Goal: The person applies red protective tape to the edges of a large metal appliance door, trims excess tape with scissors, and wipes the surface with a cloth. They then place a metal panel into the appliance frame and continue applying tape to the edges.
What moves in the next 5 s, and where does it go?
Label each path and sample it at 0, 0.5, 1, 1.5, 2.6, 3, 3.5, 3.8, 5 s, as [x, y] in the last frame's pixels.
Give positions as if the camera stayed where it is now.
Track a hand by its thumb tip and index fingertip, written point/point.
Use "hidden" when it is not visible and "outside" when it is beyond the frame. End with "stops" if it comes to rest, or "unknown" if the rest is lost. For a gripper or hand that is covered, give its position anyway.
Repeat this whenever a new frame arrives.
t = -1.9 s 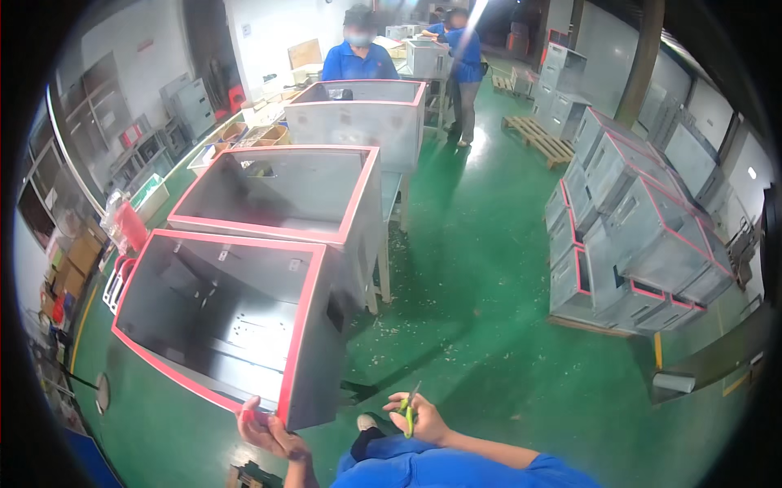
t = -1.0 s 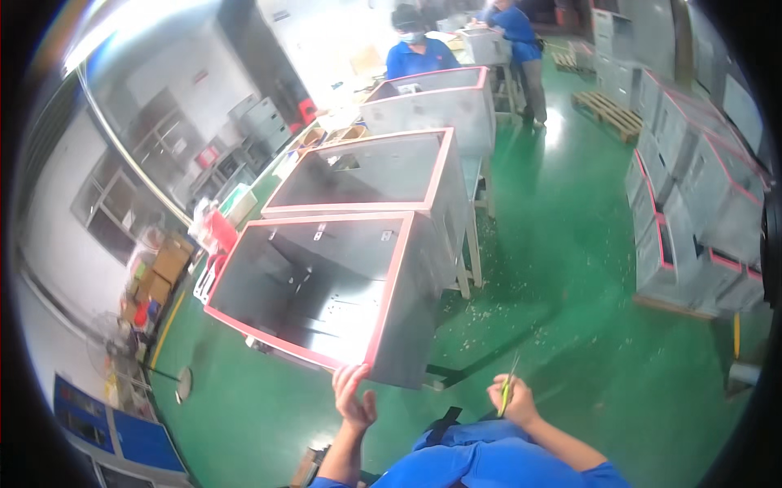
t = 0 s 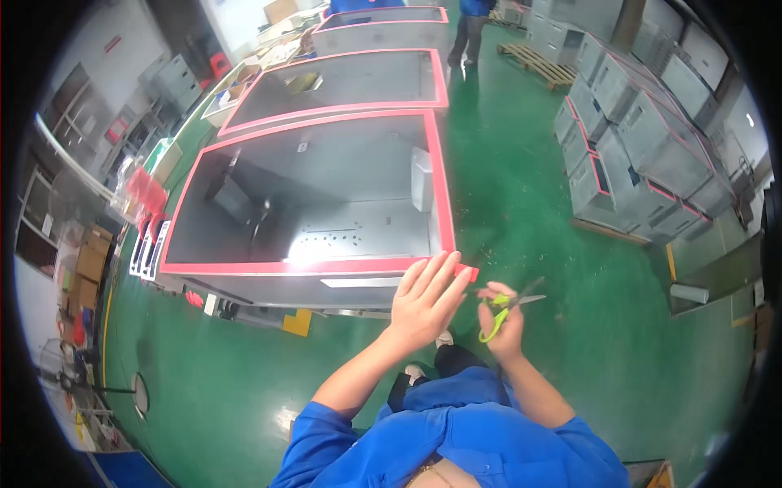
green-handled scissors: [503, 311] [494, 235] [451, 130] [467, 176] [292, 397] [239, 358] [227, 312] [230, 309] [192, 274]
small piece of red tape: [469, 273] [459, 298] [457, 295] [450, 296] [251, 378] [212, 344] [204, 312] [200, 305] [205, 303]
left hand: [457, 296]/[462, 268] [451, 303]/[456, 288] [448, 294]/[453, 284] [452, 303]/[447, 278] [278, 395]/[249, 378] [230, 352]/[218, 349] [204, 313]/[207, 311] [199, 306]/[202, 307] [210, 305]/[209, 306]
right hand: [480, 309]/[492, 288] [463, 250]/[455, 214] [446, 134]/[432, 106] [464, 184]/[445, 147] [287, 408]/[286, 392] [241, 374]/[237, 363] [232, 327]/[233, 319] [232, 325]/[236, 317] [197, 286]/[199, 277]

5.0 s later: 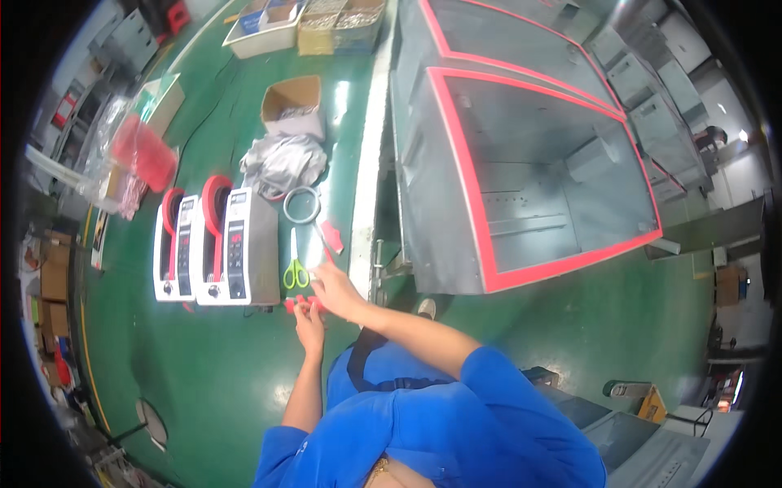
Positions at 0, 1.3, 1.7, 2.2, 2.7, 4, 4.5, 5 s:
red utility knife: [331, 235] [331, 235] [331, 235] [327, 232] [330, 233] [390, 193] [382, 125] [355, 135]
gray metal cabinet with red-taped rim: [525, 183] [518, 189] [515, 180] [504, 195] stops
left hand: [314, 304]/[308, 306] [376, 295]/[371, 281] [442, 271]/[422, 243] [345, 247]/[329, 227] [332, 248]/[326, 229] [402, 206]/[401, 195] [404, 126]/[415, 132] [375, 132]/[389, 136]
right hand: [317, 284]/[314, 271] [605, 247]/[602, 243] [619, 230]/[617, 225] [485, 310]/[487, 306] [621, 306]/[622, 298] [622, 257]/[615, 249] [627, 268]/[623, 259] [619, 265]/[614, 250]

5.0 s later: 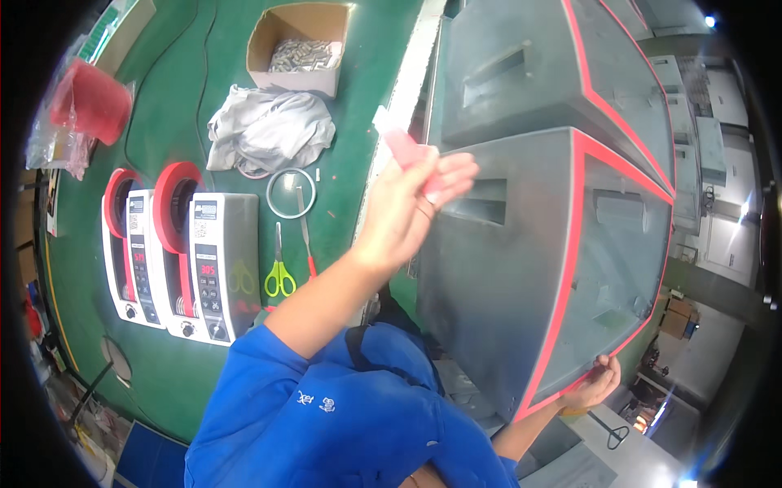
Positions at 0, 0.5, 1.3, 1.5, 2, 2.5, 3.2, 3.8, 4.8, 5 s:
red utility knife: [406, 151] [430, 150] [598, 403] [611, 373] [619, 323] [600, 270] [598, 227] [596, 223] [591, 220] [593, 209]
left hand: [435, 153]/[450, 158] [436, 133]/[437, 131] [573, 390]/[576, 377] [582, 370]/[589, 357] [633, 357]/[643, 351] [646, 320]/[643, 300] [642, 310]/[640, 292] [640, 311]/[641, 295] [646, 310]/[643, 296] [646, 309]/[644, 295]
right hand: [610, 374]/[613, 358] [605, 362]/[609, 346] [582, 399]/[598, 379] [599, 369]/[602, 354] [608, 313]/[603, 307] [592, 268]/[584, 265] [596, 227]/[587, 224] [589, 222]/[589, 218] [589, 214]/[580, 213] [590, 208]/[581, 206]

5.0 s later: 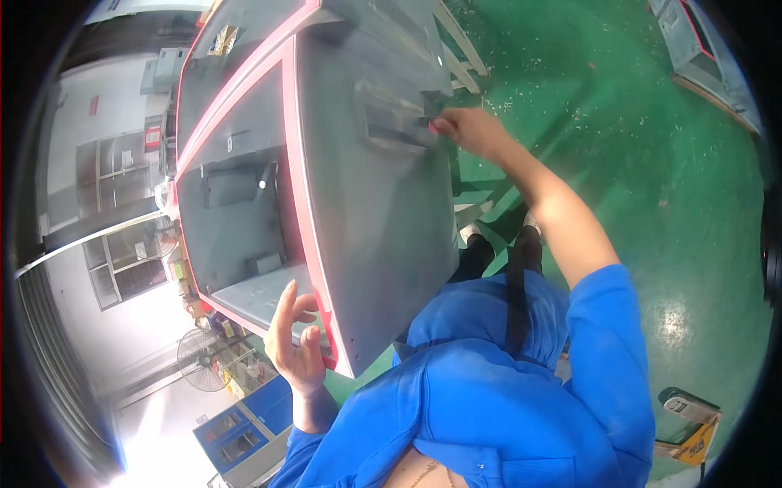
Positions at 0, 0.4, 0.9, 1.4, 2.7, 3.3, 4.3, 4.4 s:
red utility knife: [435, 127] [438, 140] [436, 127] [442, 145] [440, 146] [440, 147] [440, 126] [439, 125]
right hand: [437, 127]/[440, 130] [440, 132]/[444, 135] [439, 126]/[442, 130] [446, 138]/[446, 138] [453, 156]/[443, 136] [450, 155]/[442, 136] [453, 131]/[436, 117] [453, 128]/[437, 116]

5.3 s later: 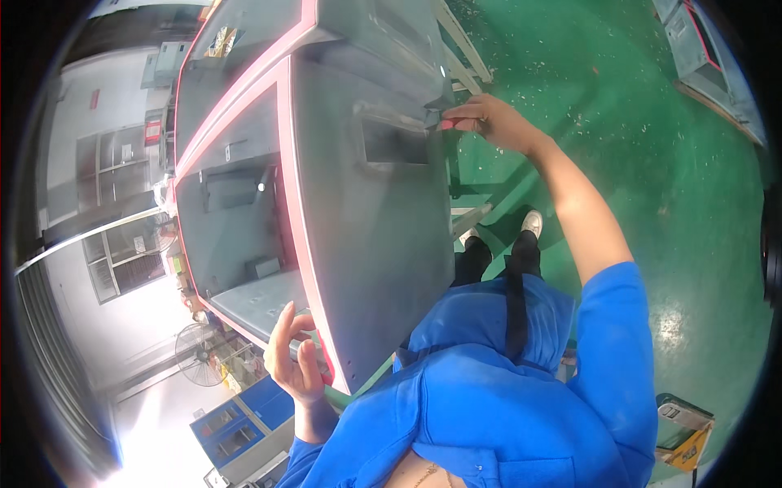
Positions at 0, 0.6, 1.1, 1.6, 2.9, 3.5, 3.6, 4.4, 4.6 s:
red utility knife: [450, 123] [439, 131] [451, 134] [441, 144] [439, 128] [448, 168] [447, 168] [445, 144] [442, 160]
right hand: [460, 125]/[447, 118] [451, 135]/[440, 131] [458, 143]/[452, 131] [456, 152]/[445, 139] [450, 132]/[441, 128] [454, 176]/[452, 167] [454, 175]/[453, 169] [431, 154]/[436, 147] [443, 167]/[446, 153]

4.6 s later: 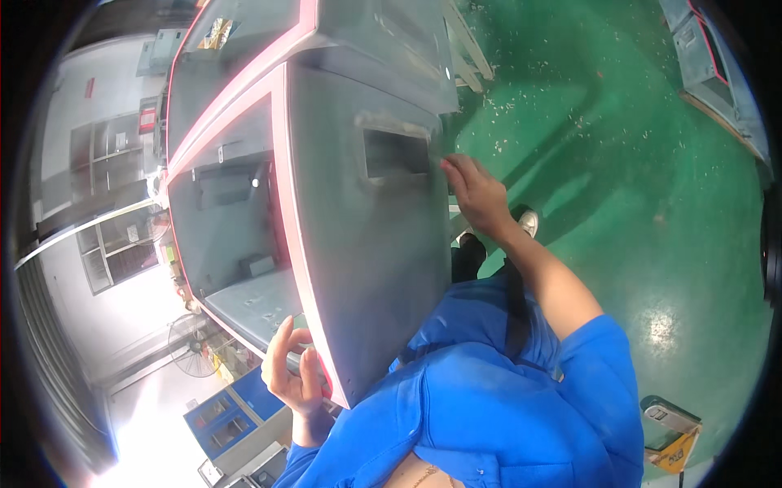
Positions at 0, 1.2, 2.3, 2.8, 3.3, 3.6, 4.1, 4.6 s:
red utility knife: [445, 166] [440, 177] [438, 173] [438, 175] [438, 175] [438, 174] [454, 168] [395, 179]
right hand: [445, 173]/[449, 158] [438, 179]/[446, 169] [436, 179]/[443, 168] [440, 183]/[444, 168] [441, 181]/[445, 167] [439, 179]/[444, 165] [457, 165]/[452, 164] [407, 181]/[386, 163]

